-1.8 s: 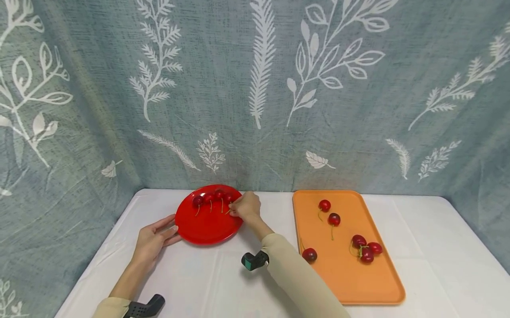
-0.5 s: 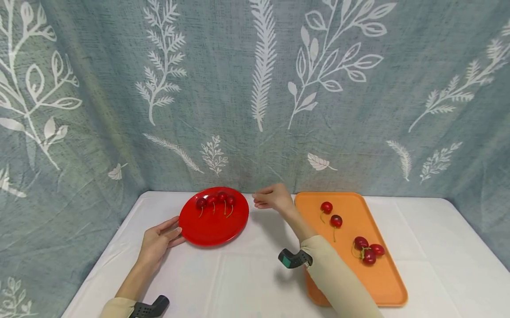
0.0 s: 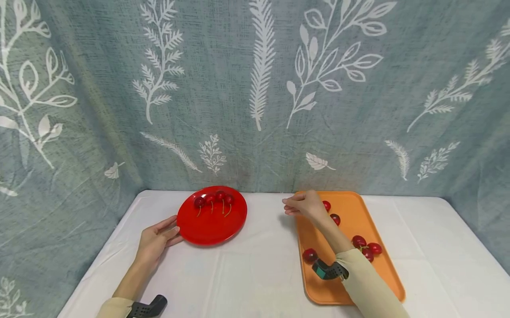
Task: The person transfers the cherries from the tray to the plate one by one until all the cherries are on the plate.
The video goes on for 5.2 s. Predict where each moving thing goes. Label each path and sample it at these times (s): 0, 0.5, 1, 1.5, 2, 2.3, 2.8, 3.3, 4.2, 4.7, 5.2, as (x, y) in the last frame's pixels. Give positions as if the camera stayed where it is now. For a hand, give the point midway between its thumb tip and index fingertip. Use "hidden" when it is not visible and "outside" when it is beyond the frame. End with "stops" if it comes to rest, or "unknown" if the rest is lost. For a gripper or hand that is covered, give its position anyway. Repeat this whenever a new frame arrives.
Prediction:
red cherry: (335, 219) (334, 219) (334, 219) (332, 218) (320, 207) (312, 201) (296, 190) (274, 185) (238, 199) (235, 201) (235, 203)
right hand: (274, 200) (302, 208) (321, 224) (321, 224) (310, 214) (300, 209) (285, 199) (262, 194) (229, 208) stops

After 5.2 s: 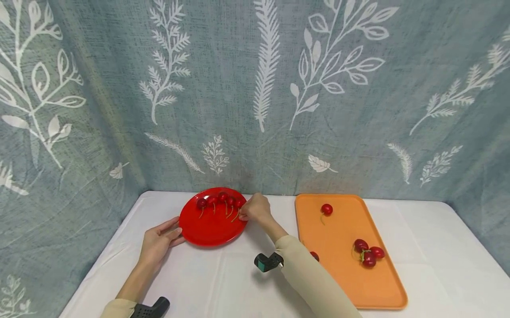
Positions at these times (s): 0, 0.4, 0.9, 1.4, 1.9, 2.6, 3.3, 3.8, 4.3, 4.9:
red cherry: (327, 209) (327, 209) (327, 209) (327, 209) (327, 209) (326, 206) (304, 199) (279, 190) (242, 198) (221, 203)
right hand: (232, 210) (234, 208) (254, 200) (284, 205) (309, 213) (313, 217) (300, 207) (275, 199) (239, 207) (218, 212)

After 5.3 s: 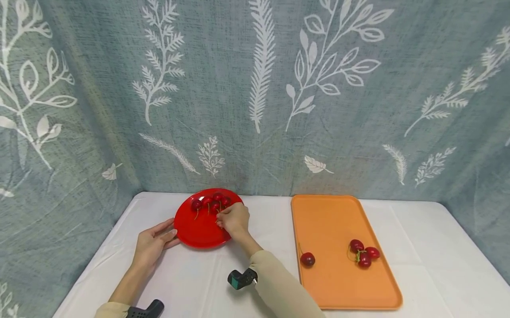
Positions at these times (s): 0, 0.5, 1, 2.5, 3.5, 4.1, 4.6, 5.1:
red cherry: (308, 260) (308, 260) (308, 260) (308, 260) (309, 262) (302, 236) (286, 220) (262, 208)
right hand: (210, 213) (209, 215) (217, 207) (293, 247) (301, 254) (297, 241) (284, 227) (257, 214)

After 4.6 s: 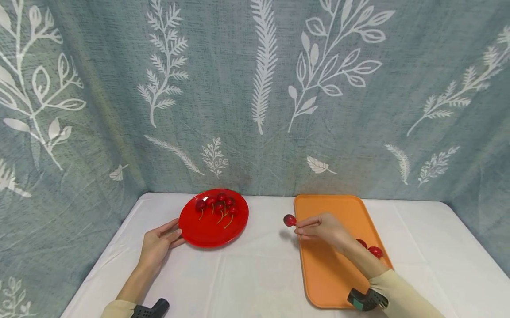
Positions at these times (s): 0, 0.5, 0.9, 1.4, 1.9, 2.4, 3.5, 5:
red cherry: (289, 220) (265, 208) (249, 200) (241, 202) stops
right hand: (287, 227) (261, 214) (243, 206) (234, 206) (233, 207) (236, 205) (284, 211) (355, 252)

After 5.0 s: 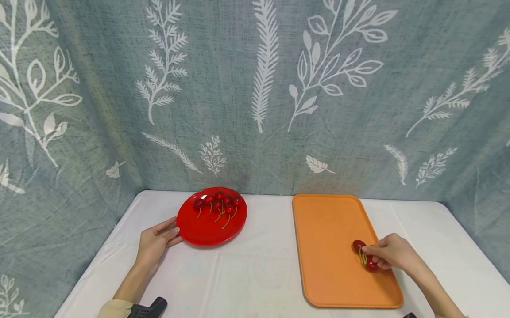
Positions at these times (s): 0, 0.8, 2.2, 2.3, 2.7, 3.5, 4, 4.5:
dark red cherry: (359, 246) (359, 241) (342, 210) (336, 210) (302, 206) (253, 208) (230, 212) (221, 215)
right hand: (353, 252) (352, 250) (333, 220) (328, 218) (296, 214) (247, 215) (226, 220) (218, 220)

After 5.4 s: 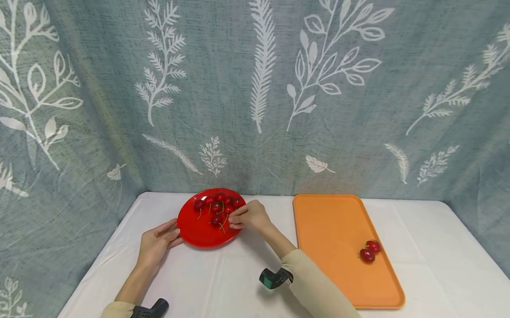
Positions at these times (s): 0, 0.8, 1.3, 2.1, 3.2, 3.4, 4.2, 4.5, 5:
bright red cherry: (373, 246) (373, 246) (373, 246) hidden (365, 237) (361, 236) (357, 232) (353, 224) (337, 209)
dark red cherry: (367, 255) (367, 255) (367, 255) (367, 255) (367, 255) (374, 255) (371, 246) (366, 244) (366, 244)
right hand: (221, 215) (262, 210) (299, 210) (350, 239) (352, 243) (351, 241) (351, 236) (346, 229) (331, 213)

